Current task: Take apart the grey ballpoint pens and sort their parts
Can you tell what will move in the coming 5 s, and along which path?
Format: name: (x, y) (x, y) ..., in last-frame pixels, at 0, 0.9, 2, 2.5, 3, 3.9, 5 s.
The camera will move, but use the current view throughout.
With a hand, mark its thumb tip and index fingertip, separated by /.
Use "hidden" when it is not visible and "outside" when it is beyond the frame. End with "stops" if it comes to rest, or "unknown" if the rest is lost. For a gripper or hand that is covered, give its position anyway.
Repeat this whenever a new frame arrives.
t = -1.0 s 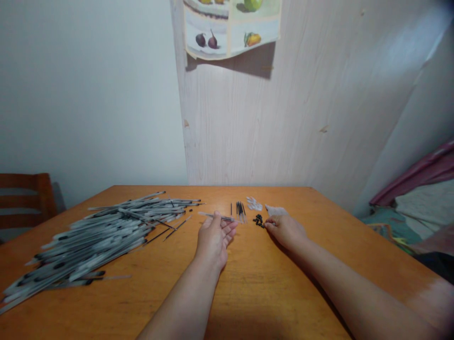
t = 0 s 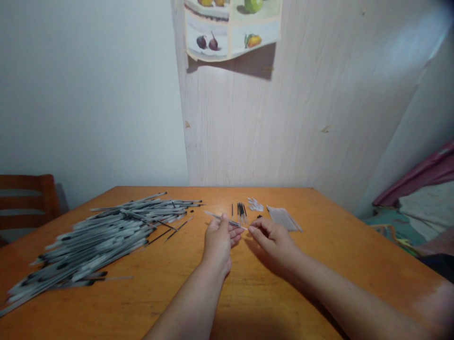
translucent grey pen barrel: (225, 221) (203, 218) (206, 217) (207, 216) (214, 215) (299, 210) (295, 219)
black ink refill: (233, 223) (252, 217) (244, 212) stops
left hand: (226, 212)/(230, 221) (202, 213)/(209, 217) (210, 210)/(214, 218) (211, 211)/(214, 219) (218, 210)/(221, 220) (234, 214)/(232, 221) (231, 218)/(231, 224)
right hand: (251, 230)/(250, 235) (266, 223)/(269, 232) (246, 218)/(251, 222) (244, 219)/(249, 225) (240, 220)/(240, 223) (306, 218)/(306, 223) (303, 224)/(300, 227)

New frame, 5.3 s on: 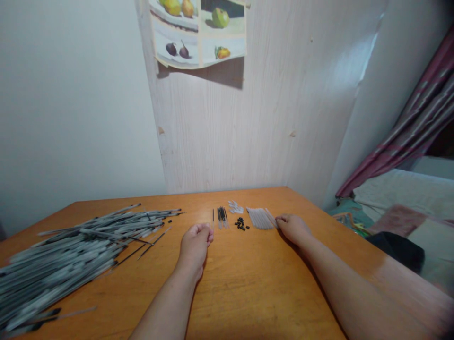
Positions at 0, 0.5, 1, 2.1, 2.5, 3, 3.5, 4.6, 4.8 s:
left hand: (212, 223)/(211, 230) (212, 224)/(211, 231) (212, 223)/(212, 231) (211, 224)/(212, 230) (211, 224)/(211, 230) (211, 224)/(211, 231) (203, 221)/(204, 227) (97, 265)/(104, 257) (92, 269)/(97, 263)
right hand: (279, 221)/(275, 225) (278, 222)/(276, 224) (273, 222)/(276, 223) (267, 222)/(275, 216) (264, 222)/(274, 210) (260, 219)/(261, 213) (232, 251)/(241, 260) (230, 252)/(238, 259) (230, 252)/(237, 259)

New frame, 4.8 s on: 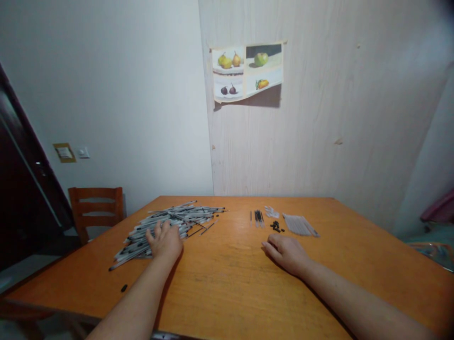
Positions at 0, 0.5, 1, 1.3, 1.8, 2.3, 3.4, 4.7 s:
grey ballpoint pen barrel: hidden hidden hidden (177, 226) (244, 221) (263, 227) (255, 222) (247, 223)
black pen tip: hidden hidden hidden hidden hidden (275, 222) (273, 227) (267, 230)
left hand: (176, 235)/(177, 233) (174, 236)/(177, 233) (178, 233)/(178, 232) (185, 229)/(186, 229) (244, 222)/(246, 222) (258, 230)/(261, 228) (258, 220)/(260, 222) (248, 218)/(249, 225)
right hand: (265, 245)/(272, 253) (265, 245)/(272, 252) (266, 244)/(272, 252) (265, 245)/(271, 252) (267, 241)/(268, 245) (277, 221)/(278, 228) (273, 227)/(267, 234) (268, 233)/(268, 239)

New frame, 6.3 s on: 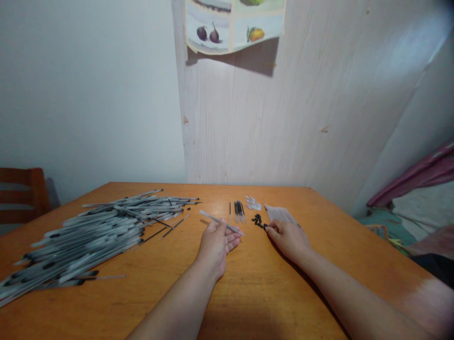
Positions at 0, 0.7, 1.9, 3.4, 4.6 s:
grey ballpoint pen barrel: (223, 224) (240, 239) (259, 237) (226, 222) (225, 220)
translucent pen end cap: (204, 212) (237, 216) (269, 223) (268, 202) (260, 201)
left hand: (225, 220)/(227, 225) (239, 229)/(246, 230) (258, 236)/(260, 247) (224, 218)/(230, 222) (223, 218)/(229, 223)

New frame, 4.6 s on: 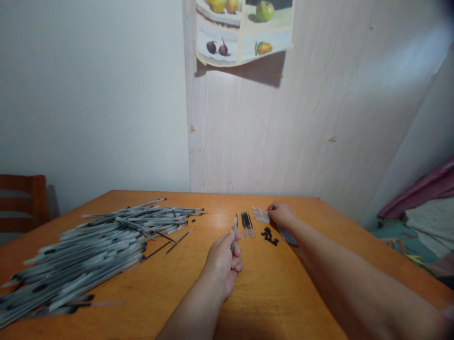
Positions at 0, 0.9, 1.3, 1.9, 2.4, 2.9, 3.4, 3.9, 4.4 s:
grey ballpoint pen barrel: (234, 234) (225, 239) (224, 236) (198, 228) (206, 226) (209, 227) (209, 228) (210, 228) (231, 226)
black ink refill: hidden (231, 245) (233, 243) (259, 243) (253, 225) stops
left hand: (232, 232)/(239, 237) (221, 230)/(226, 231) (221, 228)/(225, 230) (204, 226)/(208, 227) (211, 223)/(212, 228) (211, 224)/(215, 228) (212, 224)/(215, 229) (213, 224)/(216, 230) (239, 228)/(240, 235)
right hand: (271, 214)/(269, 214) (241, 248)/(246, 257) (246, 254)/(249, 263) (281, 261)/(286, 271) (261, 234)/(264, 239) (256, 232)/(261, 236) (254, 232)/(260, 237) (254, 233)/(257, 238) (239, 245)/(239, 251)

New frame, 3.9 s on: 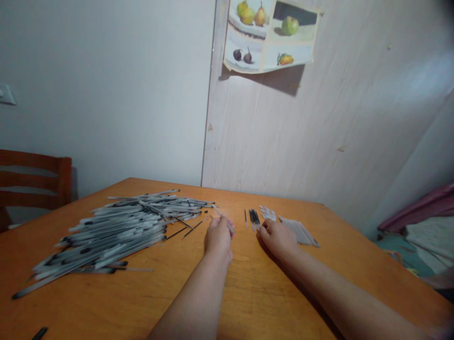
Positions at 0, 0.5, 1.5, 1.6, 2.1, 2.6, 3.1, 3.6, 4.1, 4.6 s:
grey ballpoint pen barrel: (223, 218) (243, 218) (314, 226) (315, 228) (310, 232) (309, 233) (310, 233) hidden hidden hidden
left hand: (226, 215)/(228, 220) (252, 219)/(251, 226) (254, 223)/(251, 232) (255, 223)/(251, 233) (254, 224)/(250, 234) (253, 225)/(249, 234) (255, 224)/(250, 233) (243, 220)/(241, 229) (228, 216)/(228, 219) (183, 220)/(183, 220)
right hand: (262, 227)/(263, 233) (250, 235)/(249, 240) (321, 235)/(319, 242) (322, 237)/(321, 244) (318, 238)/(318, 245) (318, 238)/(314, 243) (321, 234)/(318, 239) (296, 233)/(301, 247) (287, 237)/(295, 252) (285, 239)/(292, 252)

